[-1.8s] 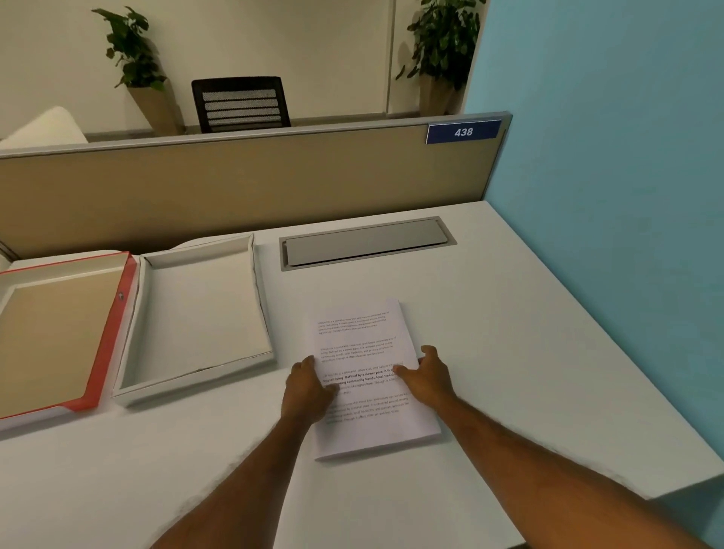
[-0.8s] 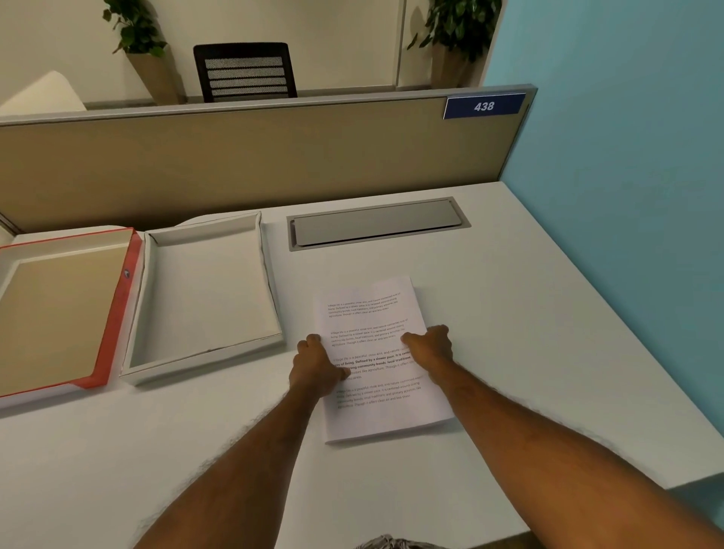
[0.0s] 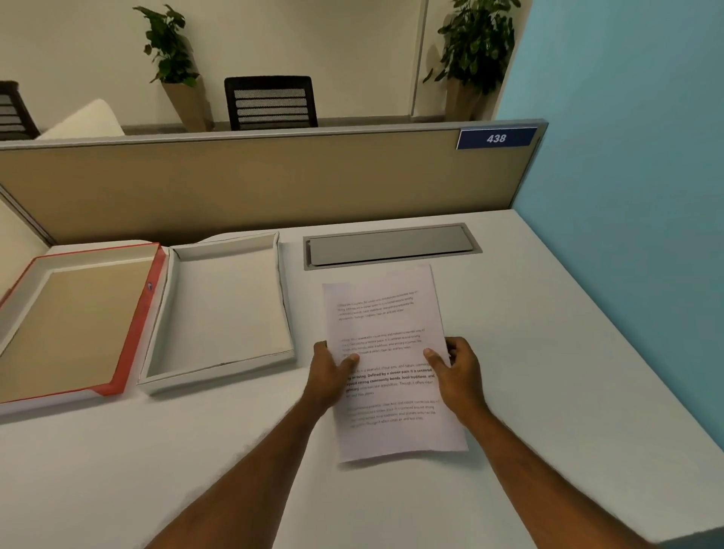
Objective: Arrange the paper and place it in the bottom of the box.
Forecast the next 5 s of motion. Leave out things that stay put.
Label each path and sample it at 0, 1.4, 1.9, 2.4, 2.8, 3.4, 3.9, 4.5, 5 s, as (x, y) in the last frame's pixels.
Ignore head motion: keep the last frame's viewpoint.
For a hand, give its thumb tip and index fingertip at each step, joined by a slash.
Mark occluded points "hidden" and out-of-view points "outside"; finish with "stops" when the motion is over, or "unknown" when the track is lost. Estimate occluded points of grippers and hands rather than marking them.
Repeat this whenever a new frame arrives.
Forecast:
stack of printed paper: (390, 361) (397, 324) (391, 317) (382, 310) (378, 301) (335, 341) (245, 294) (231, 297) (229, 303)
left hand: (357, 356)/(337, 346) (330, 269)/(343, 276) (348, 312)/(336, 300) (339, 323)/(334, 315) (334, 288)/(327, 291) (289, 323)/(283, 333) (195, 278)/(193, 290) (196, 288)/(191, 297) (192, 295)/(184, 303)
right hand: (428, 351)/(436, 341) (457, 278)/(454, 272) (427, 308)/(441, 295) (419, 317)/(426, 304) (419, 293)/(423, 293) (371, 324)/(378, 329) (276, 272)/(288, 278) (253, 280)/(267, 284) (240, 294)/(264, 289)

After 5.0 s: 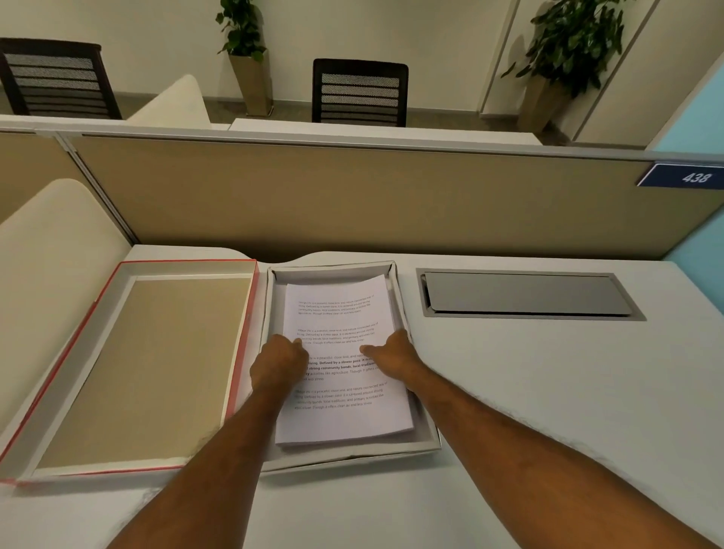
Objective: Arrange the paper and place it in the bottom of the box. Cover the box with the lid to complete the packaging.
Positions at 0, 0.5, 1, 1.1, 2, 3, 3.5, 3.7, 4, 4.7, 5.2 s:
stack of printed paper: (340, 354) (339, 356) (336, 372) stops
orange-edged box lid: (157, 360) (157, 360) (157, 360) (157, 360) (157, 360) (131, 327) (188, 330) (215, 338) (237, 320) (330, 313) (331, 298)
left hand: (300, 340)/(290, 349) (311, 349)/(285, 342) (294, 396)/(265, 370) (268, 408)/(237, 379) (169, 455)/(61, 487) (168, 453)/(109, 442) (187, 491)/(121, 469) (185, 512)/(123, 478) (103, 486)/(154, 463) (220, 400)/(240, 384) (233, 358)/(247, 350)
right hand: (361, 349)/(382, 341) (355, 360)/(393, 326) (328, 412)/(358, 361) (299, 430)/(331, 372) (191, 467)/(210, 465) (43, 401)/(126, 376) (68, 357)/(134, 328) (141, 351)/(187, 327) (271, 333)/(284, 325) (450, 351)/(434, 344) (438, 323)/(424, 321)

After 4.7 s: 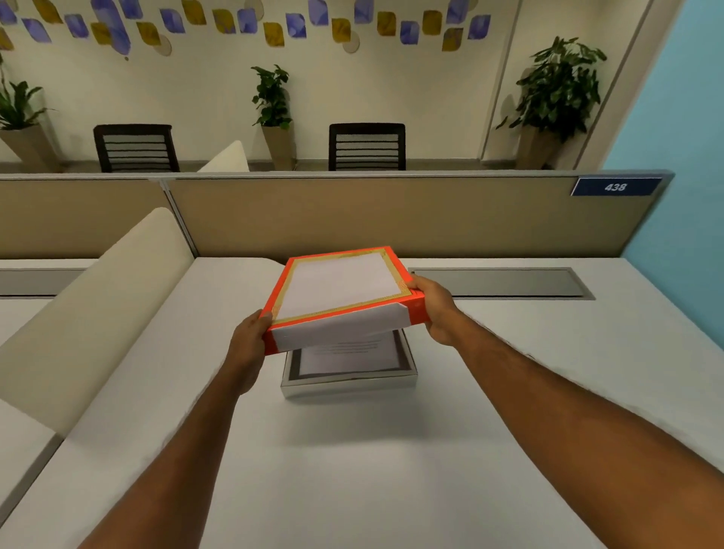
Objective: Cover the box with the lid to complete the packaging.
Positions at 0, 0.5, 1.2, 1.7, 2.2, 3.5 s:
orange-edged box lid: (338, 285) (340, 278) (345, 308) (347, 318) (349, 324) (345, 324)
left hand: (269, 310)/(280, 307) (275, 292)/(283, 292) (287, 343)/(284, 330) (294, 361)/(287, 345) (310, 311)/(303, 302) (324, 342)/(317, 322)
right hand: (410, 284)/(403, 286) (406, 275)/(399, 278) (397, 325)/(396, 311) (394, 342)/(405, 327) (379, 305)/(390, 291) (372, 347)/(385, 325)

